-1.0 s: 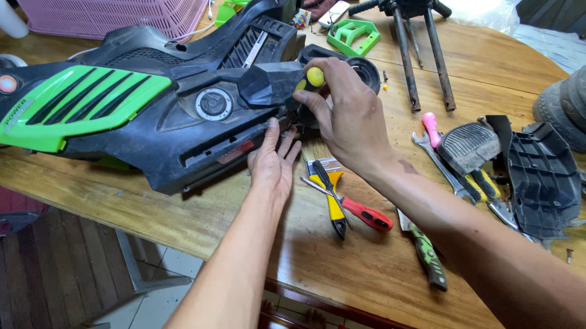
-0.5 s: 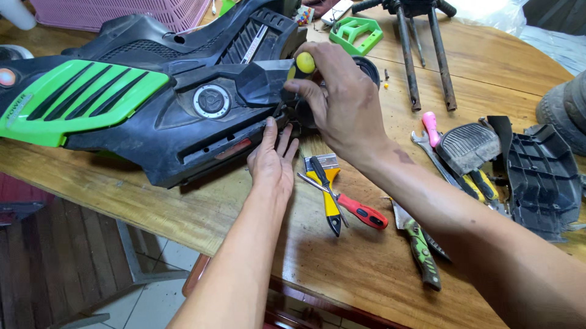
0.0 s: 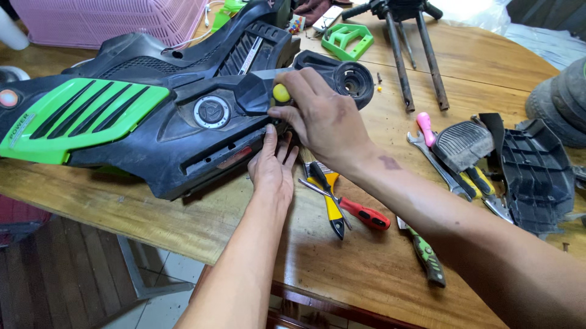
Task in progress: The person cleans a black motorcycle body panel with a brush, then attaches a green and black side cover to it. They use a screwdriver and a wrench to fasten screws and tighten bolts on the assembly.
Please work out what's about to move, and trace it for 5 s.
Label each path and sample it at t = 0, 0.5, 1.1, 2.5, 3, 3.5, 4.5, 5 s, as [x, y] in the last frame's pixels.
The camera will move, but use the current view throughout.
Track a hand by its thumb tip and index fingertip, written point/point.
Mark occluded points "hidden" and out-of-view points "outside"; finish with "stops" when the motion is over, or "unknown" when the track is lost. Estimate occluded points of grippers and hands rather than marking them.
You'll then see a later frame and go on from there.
yellow and black screwdriver: [280, 99] [283, 97] [291, 98] [312, 92] [339, 67] [342, 72] [331, 69] [328, 67]
black and green toy motorcycle body: [181, 111] [180, 110] [185, 110] [202, 116] [212, 111] [213, 117] stops
left hand: [271, 129]/[279, 129] [269, 129]/[275, 129] [269, 128]/[276, 126] [285, 140]/[292, 138] [299, 130]/[304, 133] stops
right hand: [273, 112]/[279, 84] [274, 108]/[283, 81] [286, 110]/[292, 85] [303, 106]/[313, 81] [333, 82]/[343, 56] [337, 87]/[342, 61] [328, 84]/[327, 54] [321, 76]/[321, 47]

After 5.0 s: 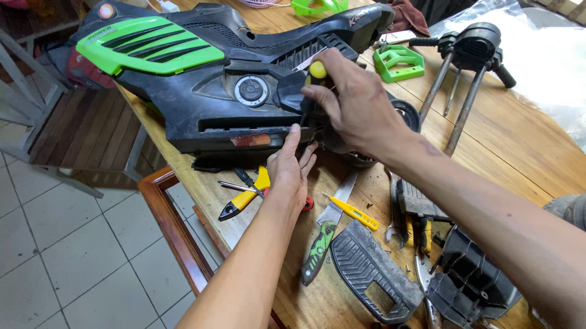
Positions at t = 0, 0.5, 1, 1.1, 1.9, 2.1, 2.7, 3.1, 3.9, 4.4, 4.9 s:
yellow and black screwdriver: [313, 84] [313, 91] [313, 90] [309, 90] [302, 99] [305, 95] [302, 80] [305, 83] [303, 94] [296, 103] [302, 103]
left hand: [295, 128]/[301, 132] [296, 127]/[301, 132] [295, 127]/[297, 134] [295, 127]/[298, 133] [297, 127]/[300, 133] [296, 126]/[299, 134] [301, 151]/[303, 149] [307, 141]/[310, 141] [304, 145]/[305, 147] [306, 145]/[307, 148] [303, 146]/[312, 146]
right hand: [303, 89]/[314, 65] [310, 102]/[310, 83] [297, 96]/[335, 77] [294, 88]/[334, 72] [285, 89]/[313, 75] [291, 88]/[331, 78] [291, 70]/[305, 60] [292, 73]/[308, 65] [288, 94]/[319, 80] [283, 109]/[306, 91] [300, 109]/[318, 100]

